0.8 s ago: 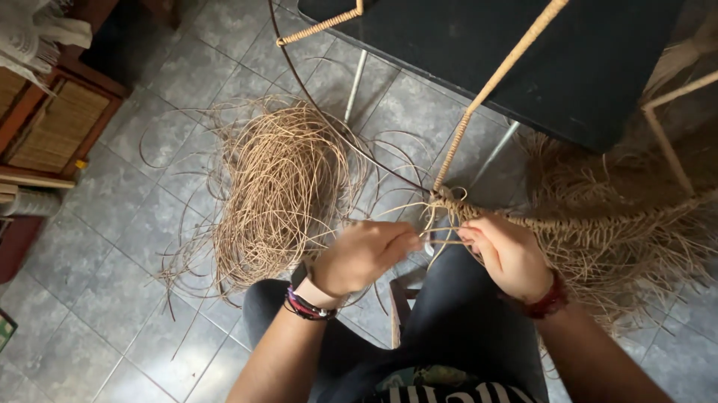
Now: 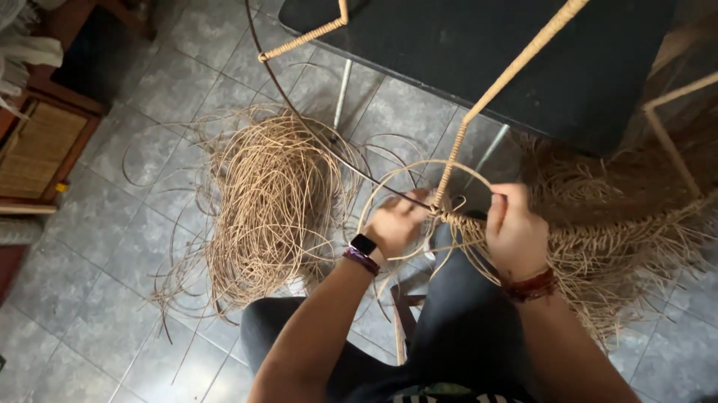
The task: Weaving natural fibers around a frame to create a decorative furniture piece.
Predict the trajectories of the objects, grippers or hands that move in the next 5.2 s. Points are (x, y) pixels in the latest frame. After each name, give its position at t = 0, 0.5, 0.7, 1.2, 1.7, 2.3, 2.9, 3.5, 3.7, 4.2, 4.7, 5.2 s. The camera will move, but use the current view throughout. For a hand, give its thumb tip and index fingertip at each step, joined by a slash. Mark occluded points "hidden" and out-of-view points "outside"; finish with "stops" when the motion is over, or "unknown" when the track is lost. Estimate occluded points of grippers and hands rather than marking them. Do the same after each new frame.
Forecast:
tan natural fiber weaving strands: (432, 185) (427, 218) (424, 219) (430, 233) (440, 235) (427, 253) (433, 237) (425, 241) (437, 235) (427, 234) (428, 245) (445, 233)
left hand: (425, 215)/(437, 197) (442, 202)/(436, 194) (421, 218)/(417, 214) (435, 244)/(433, 246) (443, 221)/(437, 213) (403, 279)/(403, 289) (418, 255)/(417, 250) (399, 257)/(392, 241) (450, 239)/(430, 216) (401, 240)/(394, 243) (407, 254)/(391, 229) (451, 241)/(444, 230)
right hand: (497, 195)/(495, 191) (437, 219)/(452, 197) (432, 239)/(448, 222) (427, 260)/(433, 250) (438, 243)/(437, 238) (441, 246)/(443, 242) (449, 239)/(442, 244) (446, 240)/(438, 244) (444, 240)/(437, 243) (447, 240)/(437, 243) (441, 242)/(431, 240) (452, 244)/(451, 241)

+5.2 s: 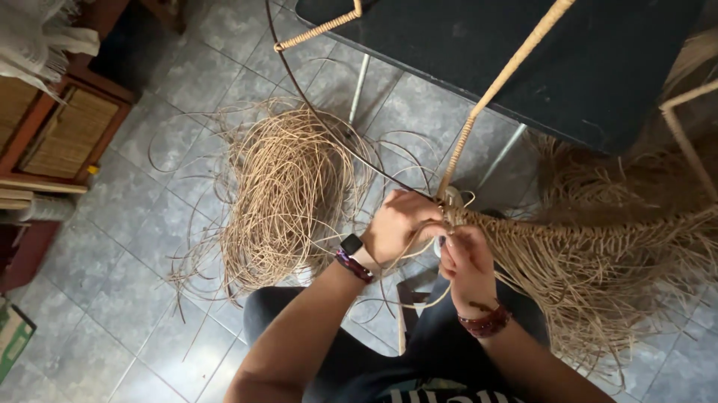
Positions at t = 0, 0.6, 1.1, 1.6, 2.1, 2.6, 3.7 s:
tan natural fiber weaving strands: (442, 226) (444, 219) (438, 226) (427, 227) (428, 237) (457, 241) (435, 246)
left hand: (446, 233)/(441, 223) (451, 182)/(446, 185) (453, 153)/(443, 159) (421, 259)/(419, 254) (402, 252)/(422, 241) (447, 214)/(446, 188) (434, 275)/(427, 269)
right hand: (449, 238)/(449, 236) (448, 237)/(443, 234) (436, 253)/(430, 254) (417, 252)/(417, 255) (442, 255)/(442, 242) (460, 232)/(471, 210) (434, 285)/(439, 261)

